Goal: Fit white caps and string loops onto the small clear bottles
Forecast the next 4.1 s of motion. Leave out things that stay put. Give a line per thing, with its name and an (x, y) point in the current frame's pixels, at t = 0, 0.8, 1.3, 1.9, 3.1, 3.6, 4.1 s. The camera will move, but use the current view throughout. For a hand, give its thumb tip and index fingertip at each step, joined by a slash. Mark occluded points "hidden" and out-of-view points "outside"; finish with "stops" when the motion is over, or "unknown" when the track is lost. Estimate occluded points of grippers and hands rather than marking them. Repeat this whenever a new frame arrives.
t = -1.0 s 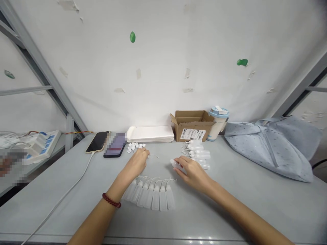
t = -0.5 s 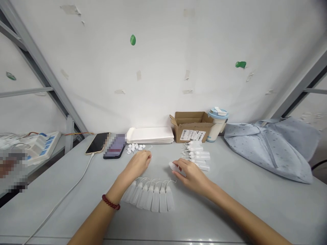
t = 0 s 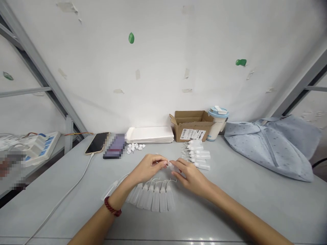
thin string loop: (168, 163) (168, 162) (168, 160) (168, 162) (162, 158) hidden hidden
small white cap: hidden hidden hidden hidden (138, 152) (164, 158) (166, 158)
left hand: (168, 163)/(171, 167) (168, 162)/(168, 163) (169, 162)/(169, 162) (169, 164)/(168, 164) (136, 158)/(137, 158) (166, 158)/(165, 155) (167, 158)/(166, 155)

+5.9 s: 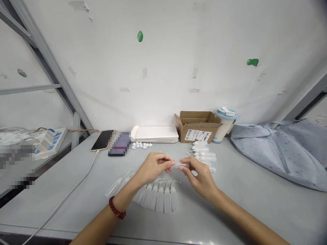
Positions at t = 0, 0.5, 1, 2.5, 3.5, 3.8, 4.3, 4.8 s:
small clear bottle: (181, 165) (180, 165) (180, 165) (181, 166) (200, 148) (201, 151) (205, 152) (207, 150)
small white cap: (174, 163) (173, 163) (174, 164) (176, 165) (195, 146) (195, 149) (198, 150) (201, 149)
small white cap: hidden hidden hidden hidden hidden hidden (135, 150) (142, 152)
left hand: (177, 163)/(175, 166) (177, 166)/(176, 169) (176, 161)/(172, 173) (178, 162)/(173, 174) unknown
right hand: (182, 166)/(180, 164) (182, 165)/(181, 165) (183, 164)/(180, 166) (182, 163)/(182, 172) (198, 148)/(196, 148) (199, 151)/(199, 151) (204, 153)/(201, 151) (206, 151)/(205, 149)

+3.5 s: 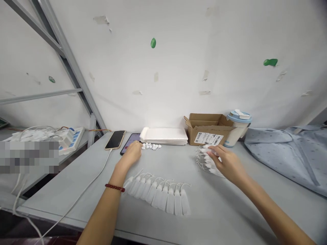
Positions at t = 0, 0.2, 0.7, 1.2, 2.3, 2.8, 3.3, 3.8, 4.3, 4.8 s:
small clear bottle: (212, 151) (213, 154) (216, 155) (219, 153) (220, 160) stops
small clear bottle with loop: (185, 203) (185, 203) (185, 203) (185, 203) (185, 203) (187, 199) (188, 171) (186, 173) (187, 175) (190, 173)
small white cap: (205, 149) (205, 152) (209, 153) (212, 153) (212, 159) stops
small white cap: hidden hidden (144, 150) (152, 153) (156, 151) (168, 158) (176, 162) (181, 169) stops
right hand: (209, 151)/(207, 151) (210, 154)/(209, 154) (215, 157)/(212, 155) (218, 155)/(216, 153) (194, 178)/(190, 177) (188, 203)/(187, 208) (193, 179)/(188, 180) (194, 185)/(192, 191) (195, 184)/(194, 191) (191, 177)/(189, 173)

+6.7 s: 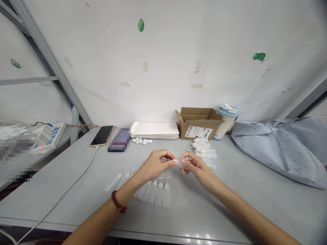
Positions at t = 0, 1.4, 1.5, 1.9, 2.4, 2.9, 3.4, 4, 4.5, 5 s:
small clear bottle with loop: (182, 164) (183, 164) (184, 164) (186, 162) (188, 155) (194, 151) (193, 171) (203, 165) (203, 166) (209, 171)
small white cap: (176, 162) (175, 161) (175, 161) (178, 161) (183, 154) (188, 149) (189, 173) (197, 164) (199, 166) (199, 168)
left hand: (178, 163)/(177, 162) (178, 158)/(175, 171) (178, 159)/(174, 172) (178, 162)/(177, 168) (167, 153)/(168, 157) (143, 146)/(149, 144) (143, 148)/(149, 148) (142, 152)/(145, 154) (144, 154)/(147, 154) (148, 154)/(149, 154)
right hand: (181, 159)/(182, 164) (182, 166)/(177, 161) (182, 167)/(178, 161) (182, 160)/(181, 164) (188, 152)/(189, 159) (194, 147)/(193, 153) (192, 169)/(194, 173) (206, 168)/(204, 166) (202, 168)/(198, 165) (172, 207)/(166, 208)

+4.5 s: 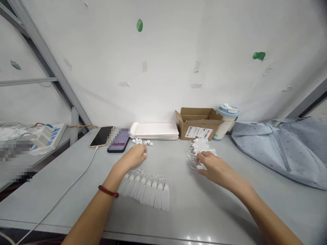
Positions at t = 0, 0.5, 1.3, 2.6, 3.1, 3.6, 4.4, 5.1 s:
small clear bottle with loop: (166, 199) (168, 199) (172, 173) (182, 166) (182, 165) (182, 165) (183, 166) (201, 145)
small white cap: (145, 154) (148, 155) (168, 167) (174, 162) (174, 163) (175, 164) (177, 164) (196, 142)
left hand: (144, 155)/(146, 155) (147, 155)/(149, 155) (170, 173)/(173, 167) (176, 162)/(175, 169) (177, 159)/(172, 171) (178, 164)/(177, 171) (179, 165)/(174, 176) (148, 148)/(153, 146)
right hand: (202, 169)/(199, 166) (172, 209)/(165, 210) (179, 189)/(174, 192) (183, 160)/(185, 164) (179, 167)/(180, 161) (182, 160)/(182, 167) (181, 160)/(185, 172) (201, 142)/(202, 150)

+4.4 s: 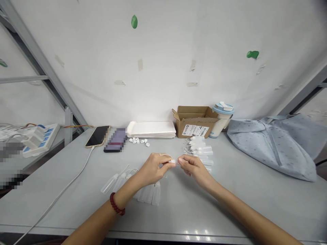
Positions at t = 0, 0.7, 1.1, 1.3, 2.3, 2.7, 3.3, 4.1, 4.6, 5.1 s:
small clear bottle with loop: (179, 163) (197, 142) (202, 139) (198, 140) stops
small clear bottle with loop: (156, 195) (156, 195) (156, 195) (156, 195) (156, 194) (167, 174) (171, 166) (178, 163) stops
small white cap: (173, 161) (191, 139) (194, 138) (192, 139) (192, 139) (192, 139) (192, 139) hidden hidden hidden
small white cap: (148, 144) (148, 144) (147, 149) (147, 151) (150, 141) (156, 148) (168, 159) (170, 160) stops
left hand: (175, 163)/(171, 173) (145, 147)/(150, 145) (142, 152)/(149, 152) (144, 152)/(149, 152) (151, 142)/(151, 142) (158, 148)/(157, 150) (169, 159)/(171, 162) (171, 160)/(173, 160) (173, 159)/(174, 162) (174, 163)/(174, 163)
right hand: (178, 157)/(182, 169) (197, 139)/(198, 147) (207, 133)/(205, 130) (204, 136)/(201, 132) (160, 210)/(152, 200) (167, 187)/(165, 185) (178, 178)/(172, 181) (180, 159)/(181, 162) stops

